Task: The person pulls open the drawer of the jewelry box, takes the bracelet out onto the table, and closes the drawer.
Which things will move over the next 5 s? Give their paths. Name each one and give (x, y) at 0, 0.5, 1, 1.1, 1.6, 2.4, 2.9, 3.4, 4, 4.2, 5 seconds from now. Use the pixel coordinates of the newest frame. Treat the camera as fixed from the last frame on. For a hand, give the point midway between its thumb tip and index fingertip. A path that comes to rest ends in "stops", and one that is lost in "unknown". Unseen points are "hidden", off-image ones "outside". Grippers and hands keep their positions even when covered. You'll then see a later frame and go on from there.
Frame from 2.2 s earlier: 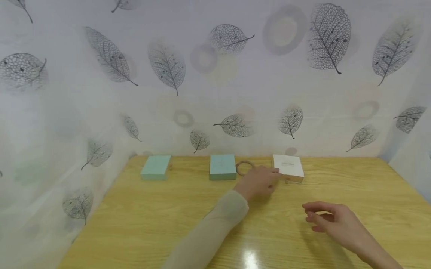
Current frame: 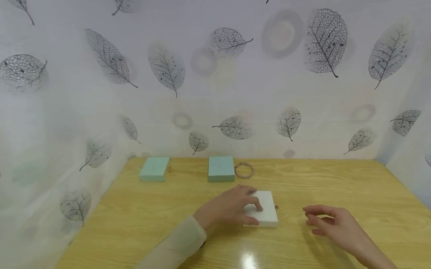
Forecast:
white jewelry box: (260, 208) (250, 212) (238, 213) stops
left hand: (259, 218) (249, 223) (238, 224) (236, 224) (235, 221) (238, 220) stops
right hand: (306, 214) (302, 214) (295, 215) (292, 215) (268, 211) (250, 210) (249, 209) (249, 208) (251, 209) (252, 209) (255, 209)

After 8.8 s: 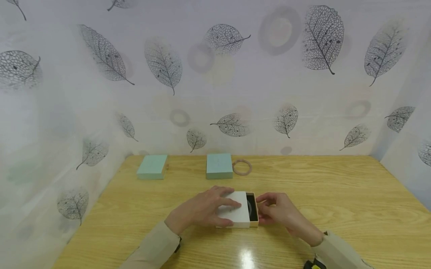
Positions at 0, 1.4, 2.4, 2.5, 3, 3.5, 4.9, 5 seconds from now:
black-lined jewelry box drawer: (253, 209) (255, 210) (256, 210) (256, 210) (257, 209) (258, 209) (261, 209) (262, 209)
right hand: (258, 206) (262, 206) (265, 206) (265, 206) (267, 206) (268, 207) (276, 206) (277, 206)

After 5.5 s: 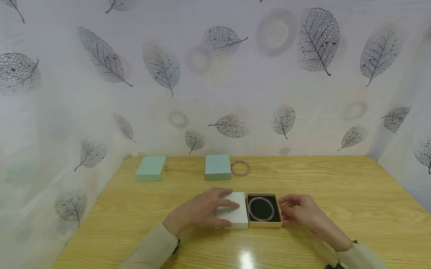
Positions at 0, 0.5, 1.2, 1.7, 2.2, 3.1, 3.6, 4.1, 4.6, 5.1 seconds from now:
pale pink bracelet: (261, 209) (261, 209) (261, 209) (262, 207) (265, 207) (272, 201) (283, 191) (292, 186) (297, 184) (299, 181)
right hand: (281, 208) (282, 207) (275, 198) (267, 203) (268, 200) (277, 194) (291, 187) (302, 182) (307, 180) (308, 177)

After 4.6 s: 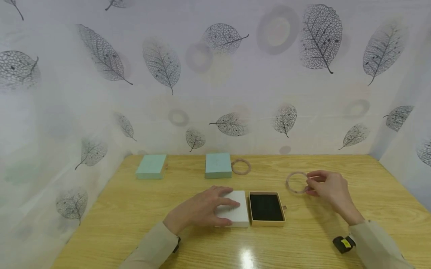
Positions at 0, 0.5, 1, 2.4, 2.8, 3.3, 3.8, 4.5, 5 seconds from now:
pale pink bracelet: (298, 183) (300, 180) (301, 174) (306, 168) stops
right hand: (308, 179) (309, 176) (311, 174) (315, 171) (315, 171) (315, 171) (303, 176) (281, 204) (280, 205)

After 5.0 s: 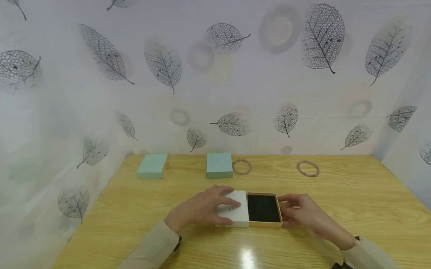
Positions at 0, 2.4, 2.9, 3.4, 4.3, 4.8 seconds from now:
black-lined jewelry box drawer: (264, 209) (259, 209) (258, 208) (257, 209) (255, 208) (254, 209)
right hand: (281, 206) (271, 204) (269, 204) (267, 204) (263, 203) (262, 203)

